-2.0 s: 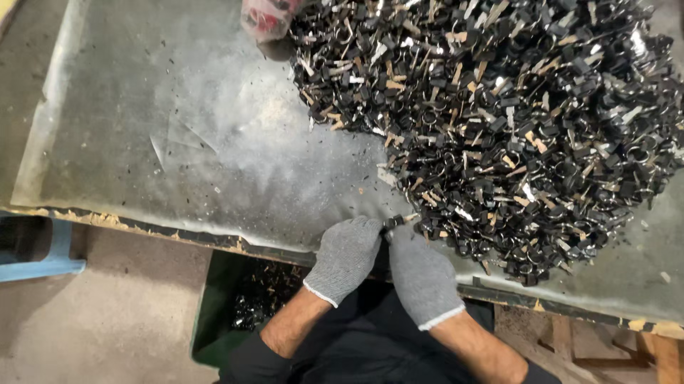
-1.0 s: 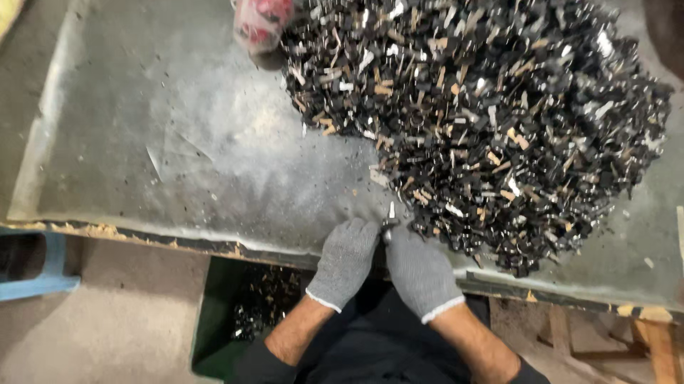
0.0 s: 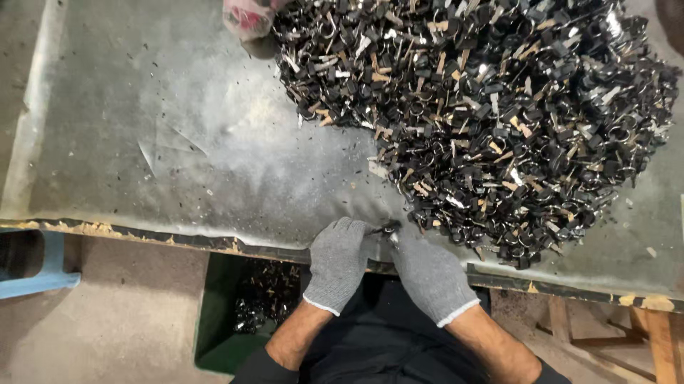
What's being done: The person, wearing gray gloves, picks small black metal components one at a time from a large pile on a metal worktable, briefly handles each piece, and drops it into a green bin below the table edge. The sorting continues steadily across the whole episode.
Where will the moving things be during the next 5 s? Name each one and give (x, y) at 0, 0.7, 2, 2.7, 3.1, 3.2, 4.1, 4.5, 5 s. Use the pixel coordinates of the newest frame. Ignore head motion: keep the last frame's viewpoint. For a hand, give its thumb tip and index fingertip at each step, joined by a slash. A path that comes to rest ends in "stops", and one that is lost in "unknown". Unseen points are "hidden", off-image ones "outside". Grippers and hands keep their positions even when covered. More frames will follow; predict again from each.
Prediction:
black-headed keys on a ring: (389, 227) (374, 218) (376, 212) (367, 205) (369, 204) (373, 209) (381, 225) (368, 223) hidden
small metal trimming blade: (393, 238) (389, 227) (379, 222) (382, 215) (384, 211) (382, 228) (387, 242) (383, 230) (397, 252)
left hand: (362, 242)/(368, 228) (364, 238)/(370, 220) (358, 227)/(361, 216) (358, 229)/(366, 205) (357, 227)/(362, 207) (360, 232)/(360, 222) (372, 237)/(366, 237) (367, 239)/(366, 239) (393, 236)/(386, 226)
right hand: (392, 250)/(399, 220) (386, 241)/(392, 209) (383, 234)/(391, 226) (387, 237)/(388, 218) (374, 228)/(384, 217) (389, 242)/(393, 231) (388, 250)/(403, 236) (391, 238)/(398, 217) (405, 266)/(413, 254)

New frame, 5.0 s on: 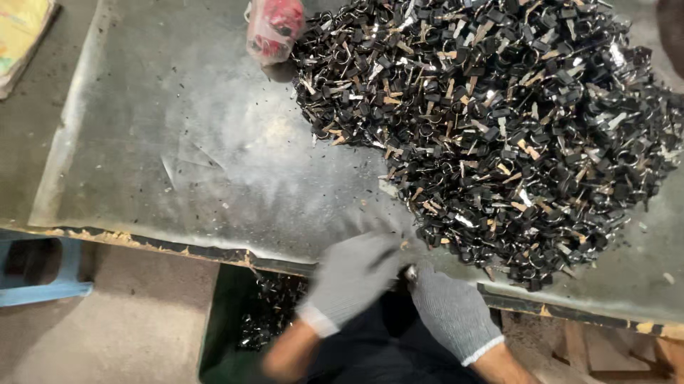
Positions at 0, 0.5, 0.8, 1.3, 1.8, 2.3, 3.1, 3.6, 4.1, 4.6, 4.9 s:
black-headed keys on a ring: hidden (417, 248) (401, 234) (398, 234) (399, 227) (397, 228) (399, 229) (397, 247) (391, 233) (393, 242) (402, 242)
small metal trimming blade: (410, 273) (408, 261) (407, 253) (400, 248) (400, 247) (401, 245) (394, 252) (407, 256) (394, 254) (412, 250) (405, 254)
left hand: (406, 254)/(400, 243) (405, 252)/(410, 245) (391, 248)/(395, 240) (384, 254)/(385, 243) (381, 252)/(385, 241) (386, 250)/(390, 241) (381, 253)/(392, 239) (384, 256)/(383, 247) (378, 255)/(390, 240) (391, 257)/(390, 240) (388, 248)/(391, 231)
right hand: (418, 287)/(426, 275) (423, 266)/(431, 256) (407, 263)/(413, 218) (400, 258)/(409, 225) (412, 254)/(413, 228) (404, 248)/(409, 209) (402, 264)/(406, 255) (408, 265)/(413, 234) (398, 263)/(405, 252) (409, 263)/(417, 218) (408, 271)/(409, 263)

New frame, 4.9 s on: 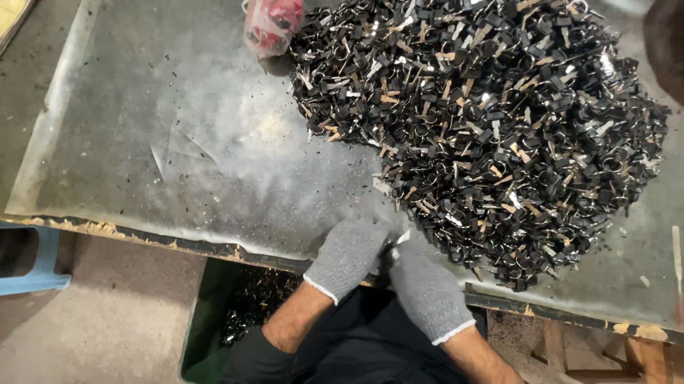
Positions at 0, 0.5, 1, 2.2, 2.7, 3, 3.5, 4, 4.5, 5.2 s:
black-headed keys on a ring: (392, 242) (383, 230) (386, 235) (390, 242) (389, 240) hidden hidden hidden hidden hidden
black-headed keys on a ring: hidden hidden hidden hidden hidden hidden (394, 214) (393, 237) (388, 229) (393, 229)
small metal trimming blade: (394, 254) (384, 246) (388, 246) (392, 255) (405, 246) (408, 250) (407, 252) (407, 242) (389, 246) (393, 251)
left hand: (378, 248)/(381, 231) (374, 251)/(373, 242) (374, 252)/(377, 244) (377, 260)/(374, 255) (374, 256)/(363, 259) (330, 281)/(323, 257) (397, 217)/(377, 201) (384, 248)/(381, 237) (375, 248)/(377, 241) (375, 246)/(377, 239)
right hand: (397, 271)/(398, 262) (390, 250)/(396, 220) (395, 259)/(404, 221) (400, 264)/(408, 259) (401, 262)/(409, 241) (400, 266)/(414, 233) (400, 267)/(413, 234) (402, 256)/(409, 248) (398, 257)/(402, 240) (406, 248)/(411, 242)

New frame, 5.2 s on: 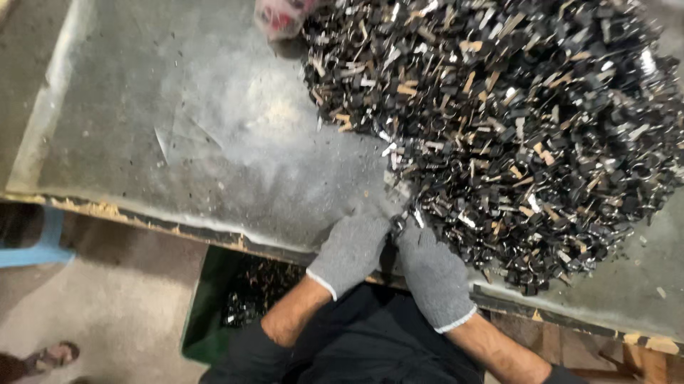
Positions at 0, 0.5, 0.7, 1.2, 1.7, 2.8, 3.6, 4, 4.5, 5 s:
small metal trimming blade: (398, 247) (401, 251) (406, 248) (409, 248) (395, 239) (402, 243) (398, 244) (393, 249) (404, 247) (417, 247)
left hand: (380, 240)/(382, 233) (388, 244)/(386, 237) (385, 242)/(385, 233) (389, 240)/(384, 230) (382, 243)/(384, 233) (385, 245)/(385, 237) (379, 252)/(381, 236) (381, 254)/(377, 253) (387, 253)/(381, 250) (398, 276)/(388, 263)
right hand: (411, 244)/(417, 238) (401, 259)/(410, 232) (401, 262)/(413, 231) (406, 264)/(410, 228) (404, 245)/(413, 243) (398, 251)/(409, 237) (401, 248)/(412, 226) (401, 260)/(408, 253) (405, 253)/(413, 233) (408, 261)/(417, 228)

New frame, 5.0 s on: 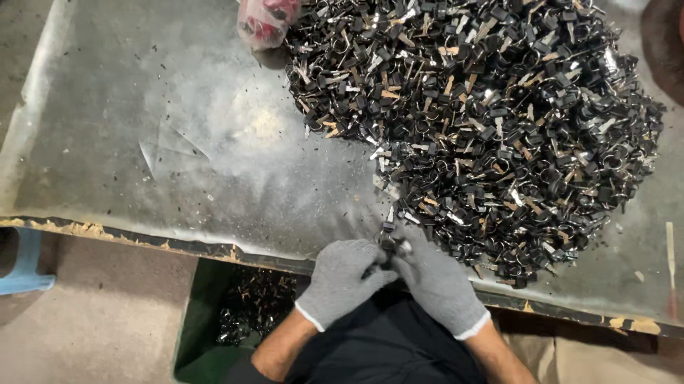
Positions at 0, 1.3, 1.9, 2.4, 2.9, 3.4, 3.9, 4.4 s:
black-headed keys on a ring: (387, 236) (385, 231) (384, 230) (384, 233) (382, 226) (385, 239) (371, 248) hidden
small metal trimming blade: (405, 246) (392, 243) (388, 240) (388, 244) (381, 247) (387, 256) (389, 250) (387, 268)
left hand: (388, 275)/(378, 264) (367, 256)/(375, 234) (370, 248)/(374, 235) (371, 248)/(373, 237) (368, 251)/(379, 234) (372, 259)/(369, 255) (354, 261)/(346, 259) (398, 228)/(397, 210)
right hand: (397, 261)/(404, 228) (393, 257)/(401, 231) (389, 253)/(395, 226) (388, 253)/(402, 239) (382, 257)/(386, 229) (398, 264)/(403, 260) (384, 264)/(395, 244) (394, 279)/(394, 258)

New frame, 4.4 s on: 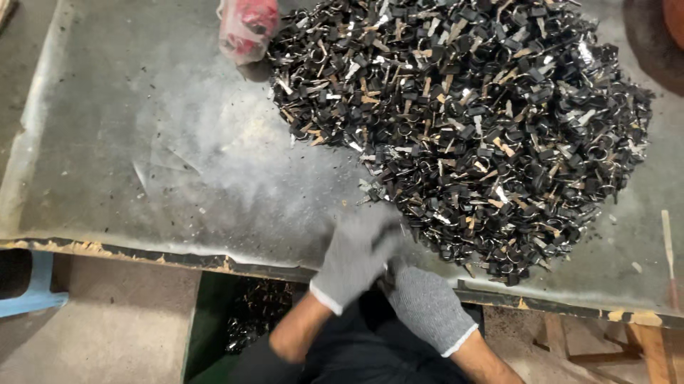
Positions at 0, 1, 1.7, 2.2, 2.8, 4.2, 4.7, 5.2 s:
black-headed keys on a ring: (387, 226) (374, 234) (376, 233) (372, 235) (377, 237) (371, 237) (375, 239) hidden
small metal trimming blade: (385, 272) (377, 252) (383, 250) (383, 255) (382, 246) (374, 254) (381, 247) (367, 276)
left hand: (390, 231)/(388, 213) (364, 254)/(359, 244) (366, 246)/(362, 242) (367, 247)/(361, 231) (365, 253)/(364, 245) (355, 255)/(359, 236) (362, 256)/(358, 236) (352, 247)/(361, 223)
right hand: (392, 282)/(392, 261) (378, 265)/(388, 244) (392, 252)/(395, 237) (382, 260)/(390, 231) (381, 259)/(392, 228) (389, 265)/(388, 253) (384, 255)/(392, 244) (366, 291)/(377, 274)

